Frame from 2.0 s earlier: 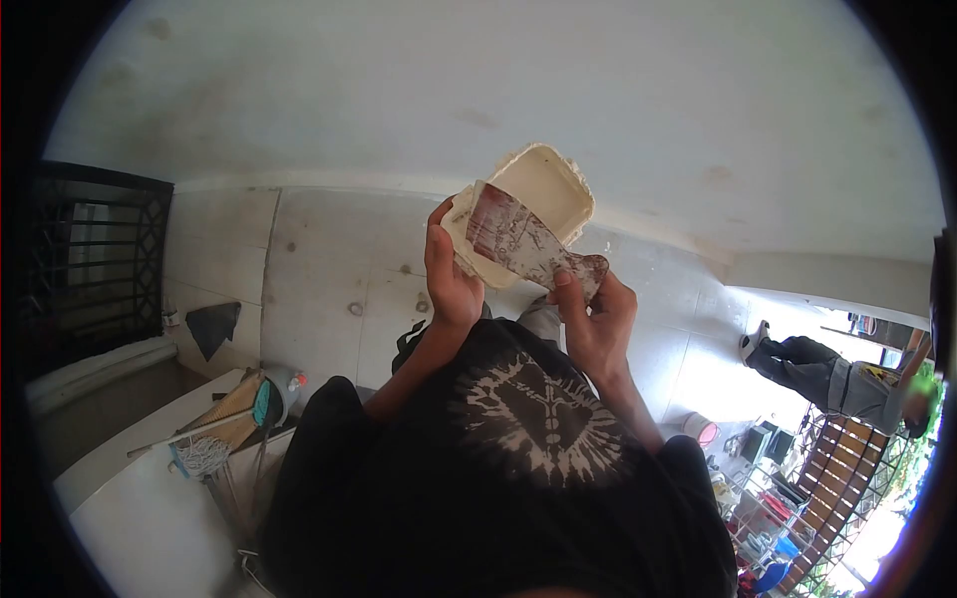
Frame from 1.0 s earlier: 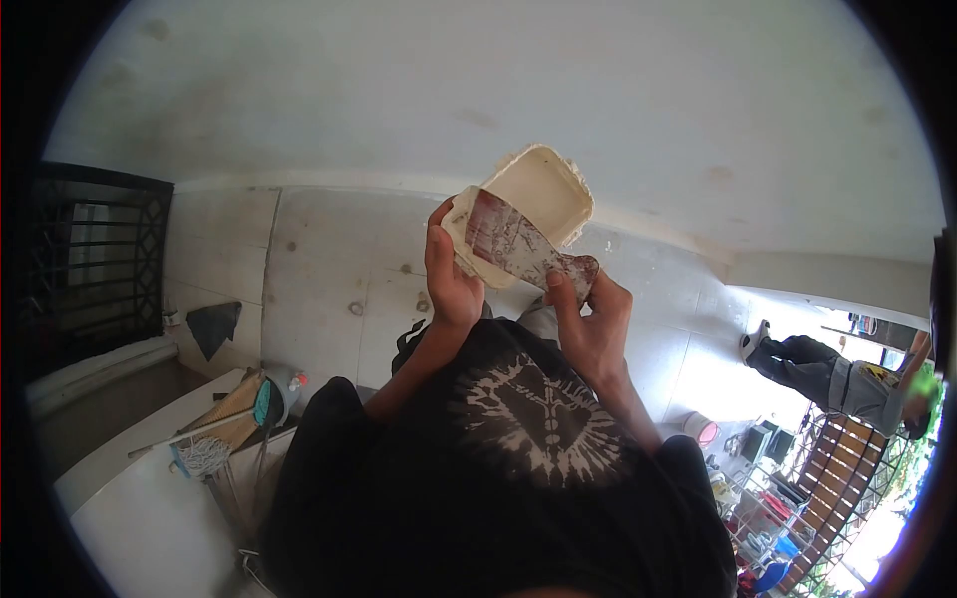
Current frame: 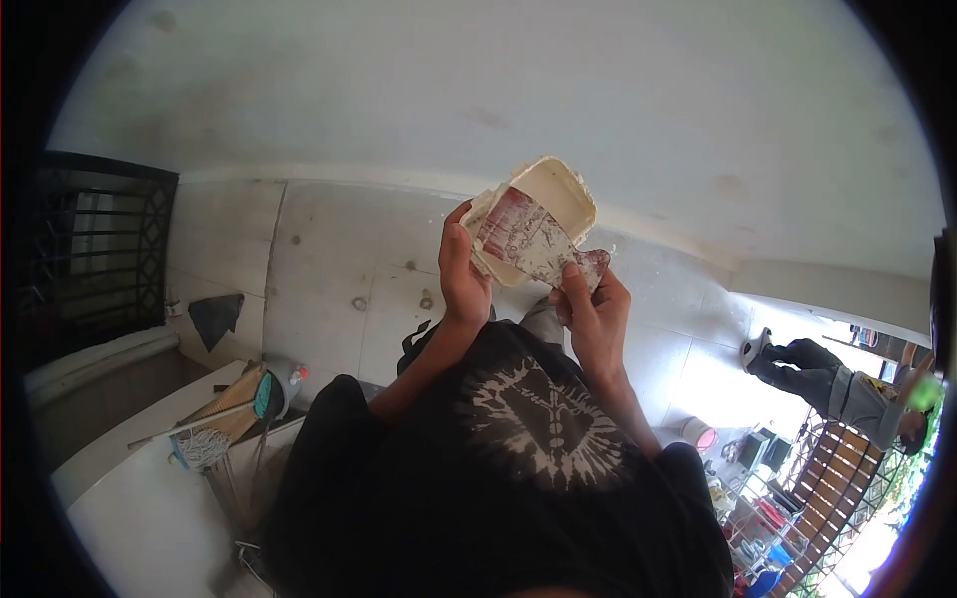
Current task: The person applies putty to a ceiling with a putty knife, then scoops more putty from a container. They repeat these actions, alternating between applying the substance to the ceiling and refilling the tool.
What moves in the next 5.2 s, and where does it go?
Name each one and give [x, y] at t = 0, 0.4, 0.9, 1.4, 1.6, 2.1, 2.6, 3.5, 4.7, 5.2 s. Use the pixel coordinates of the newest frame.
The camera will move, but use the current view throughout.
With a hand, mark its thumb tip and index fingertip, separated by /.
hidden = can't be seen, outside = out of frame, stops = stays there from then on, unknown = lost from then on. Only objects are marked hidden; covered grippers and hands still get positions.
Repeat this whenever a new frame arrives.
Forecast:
cream plastic putty container: [532, 214] [530, 217] [457, 199] [501, 205] [513, 212] [502, 226] [498, 223] [622, 210] [663, 205] [653, 205]
red-stained putty knife: [535, 241] [545, 238] [679, 226] [647, 246] [626, 244] [591, 222] [599, 223] [700, 237] [698, 221] [682, 218]
left hand: [448, 226]/[478, 199] [449, 228]/[475, 201] [383, 221]/[410, 193] [457, 195]/[478, 184] [482, 200]/[490, 192] [489, 213]/[483, 209] [493, 209]/[476, 206] [590, 186]/[592, 184] [627, 191]/[629, 183] [616, 191]/[618, 183]
right hand: [571, 266]/[558, 273] [585, 264]/[568, 272] [697, 261]/[683, 261] [643, 256]/[638, 256] [621, 249]/[620, 250] [588, 226]/[588, 228] [594, 228]/[593, 228] [715, 263]/[709, 262] [727, 235]/[723, 225] [711, 224]/[706, 242]

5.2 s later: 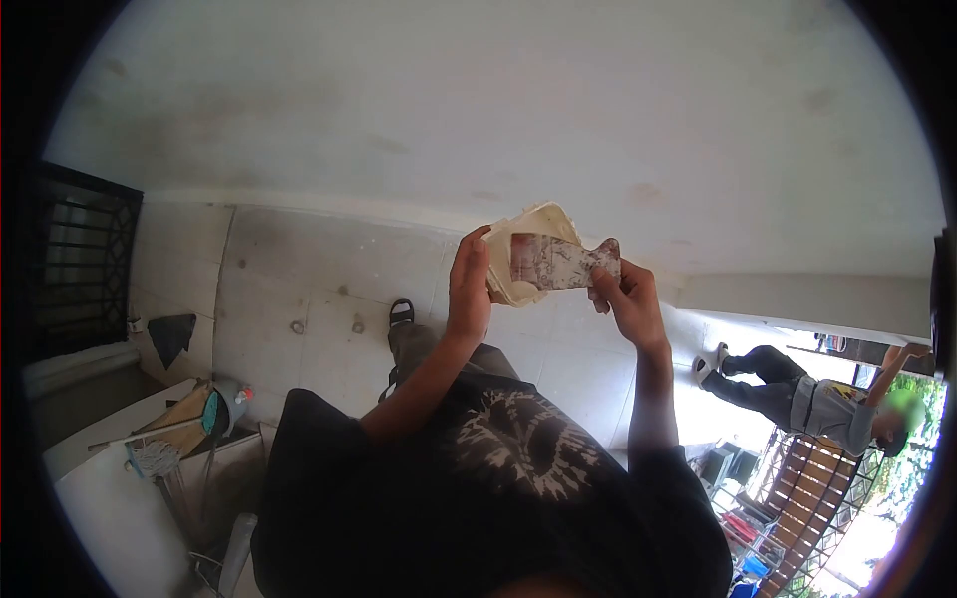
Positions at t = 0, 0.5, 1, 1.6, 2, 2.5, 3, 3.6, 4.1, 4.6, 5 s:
cream plastic putty container: [526, 251] [529, 243] [520, 227] [505, 244] [507, 244] [493, 235] [516, 235] [510, 243] [519, 246] [533, 242] [518, 234]
red-stained putty knife: [561, 263] [605, 235] [579, 258] [574, 273] [579, 275] [580, 273] [592, 266] [595, 264] [598, 265] [576, 276] [576, 266]
left hand: [476, 241]/[492, 227] [467, 232]/[489, 217] [467, 239]/[477, 216] [451, 252]/[463, 230] [450, 256]/[462, 230] [434, 249]/[447, 222] [456, 250]/[470, 222] [449, 257]/[462, 227] [469, 259]/[476, 228] [490, 251]/[496, 231] [467, 249]/[475, 223]
right hand: [595, 270]/[592, 289] [638, 264]/[625, 268] [597, 294]/[585, 291] [592, 307]/[581, 303] [594, 308]/[585, 305] [597, 307]/[587, 304] [605, 306]/[599, 298] [609, 303]/[600, 297] [618, 298]/[614, 294] [606, 291]/[602, 291] [604, 298]/[596, 297]

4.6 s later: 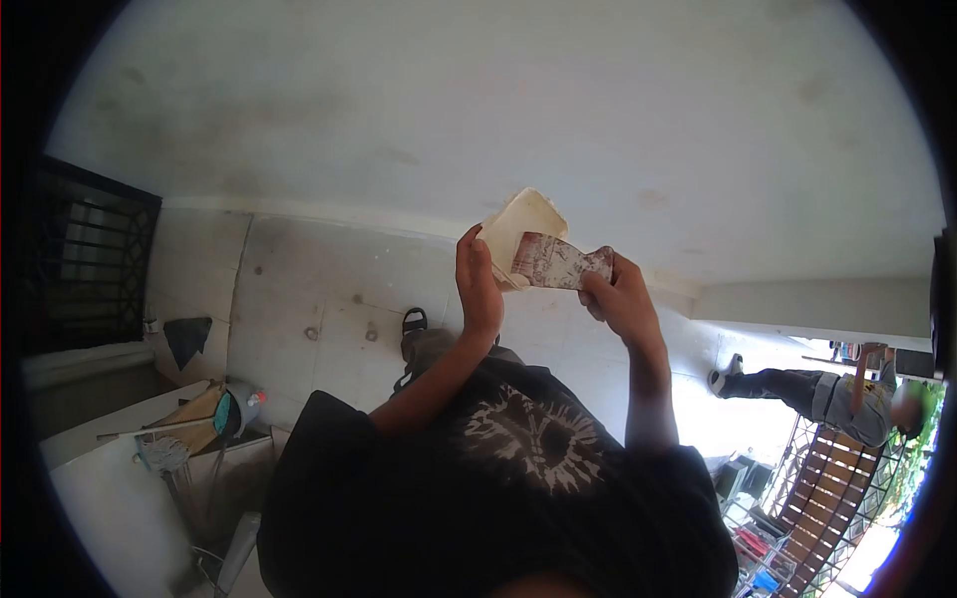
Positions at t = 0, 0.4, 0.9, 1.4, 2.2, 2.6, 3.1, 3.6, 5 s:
cream plastic putty container: [517, 233] [503, 226] [504, 237] [499, 248] [501, 248] [487, 239] [369, 214] [318, 180] [347, 219]
red-stained putty knife: [558, 263] [558, 254] [571, 250] [578, 252] [590, 251] [783, 202] [852, 128] [836, 83] [790, 16]
left hand: [475, 241]/[485, 225] [452, 238]/[464, 218] [458, 243]/[469, 224] [456, 249]/[471, 229] [450, 250]/[472, 230] [428, 250]/[454, 229] [311, 238]/[338, 212] [263, 208]/[285, 184] [296, 262]/[309, 229]
right hand: [587, 277]/[584, 279] [585, 284]/[578, 284] [590, 289]/[577, 283] [605, 282]/[583, 280] [604, 292]/[589, 282] [776, 249]/[770, 231] [841, 139]/[834, 122] [806, 84]/[827, 89] [765, 54]/[803, 47]

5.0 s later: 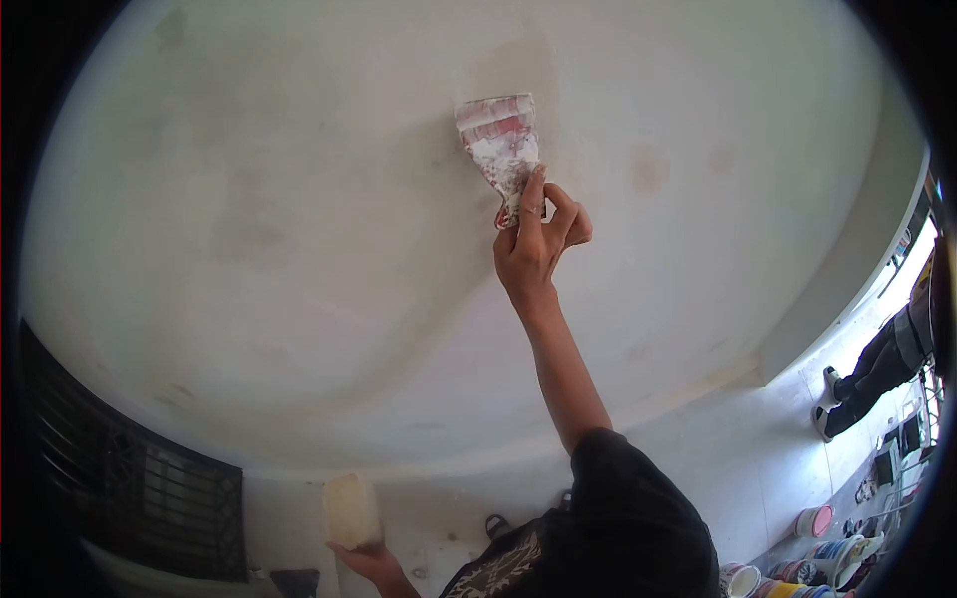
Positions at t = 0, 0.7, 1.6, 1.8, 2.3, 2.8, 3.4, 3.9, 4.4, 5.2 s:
cream plastic putty container: [353, 511] [356, 514] [358, 509] [356, 508] [355, 506] [357, 505] [372, 489] [431, 428] [419, 454] [389, 472]
red-stained putty knife: [502, 149] [501, 151] [509, 148] [513, 156] [504, 150] [506, 154] [574, 212] [430, 468] [453, 484] [561, 349]
left hand: [325, 544]/[333, 521] [330, 548]/[338, 521] [333, 544]/[339, 519] [331, 542]/[338, 518] [328, 544]/[335, 518] [331, 541]/[338, 517] [342, 522]/[353, 497] [384, 461]/[405, 438] [373, 464]/[397, 447] [345, 483]/[370, 467]
right hand: [527, 215]/[533, 169] [525, 215]/[532, 171] [524, 207]/[534, 170] [524, 214]/[534, 176] [528, 214]/[533, 172] [531, 218]/[538, 176] [601, 261]/[572, 271] [476, 481]/[448, 463] [477, 503]/[453, 481] [566, 397]/[555, 390]

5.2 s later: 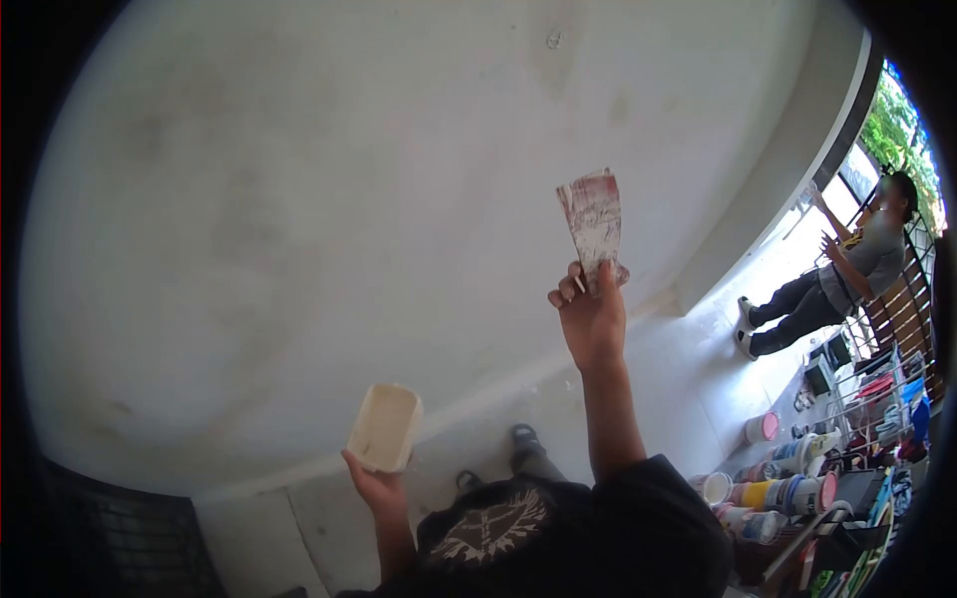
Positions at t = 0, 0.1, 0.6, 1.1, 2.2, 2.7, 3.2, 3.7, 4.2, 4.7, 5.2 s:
cream plastic putty container: [384, 428] [372, 429] [371, 428] [393, 427] hidden [377, 428] [361, 432] [346, 436] [333, 434] stops
red-stained putty knife: [594, 223] [595, 184] [597, 98] [584, 91] [573, 75] [590, 75] [587, 68] [558, 77] [559, 71] [585, 74] [552, 69]
left hand: [342, 454]/[360, 429] [332, 461]/[349, 435] [344, 471]/[348, 444] [368, 466]/[370, 440] unknown
right hand: [603, 263]/[592, 260] [609, 222]/[595, 221] [619, 128]/[607, 129] [612, 114]/[595, 122] [601, 100]/[587, 105] [618, 99]/[599, 102] [581, 118]/[593, 84] [552, 125]/[561, 89] [551, 117]/[553, 83] [603, 103]/[604, 88] [586, 97]/[565, 93]

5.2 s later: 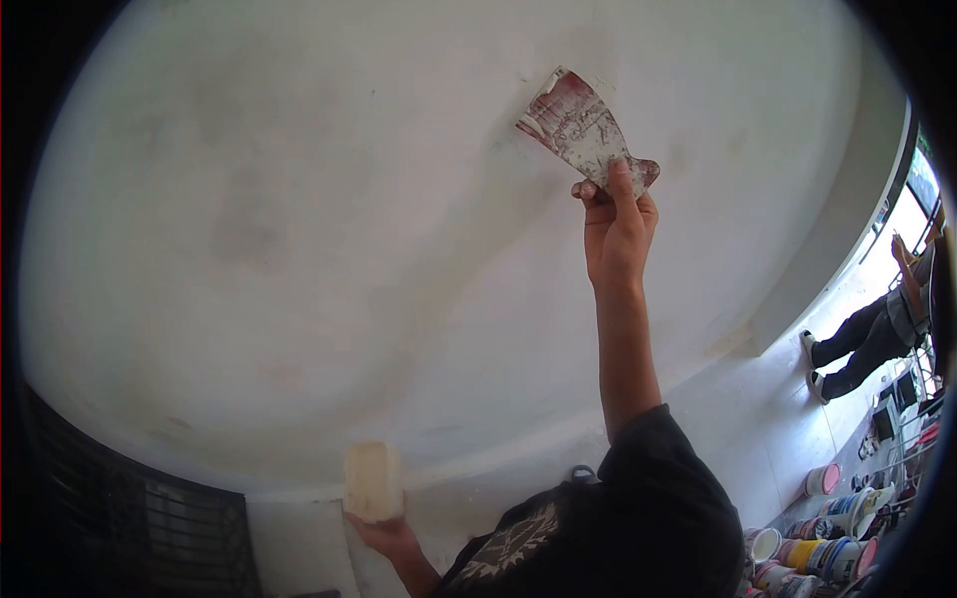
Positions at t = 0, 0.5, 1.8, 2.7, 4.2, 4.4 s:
red-stained putty knife: [582, 130] [570, 125] [550, 146] [578, 152] [552, 141] [556, 151]
right hand: [625, 164]/[600, 160] [611, 160]/[585, 156] [546, 205]/[545, 176] [604, 199]/[587, 188] [563, 184]/[556, 174] [563, 192]/[556, 180]

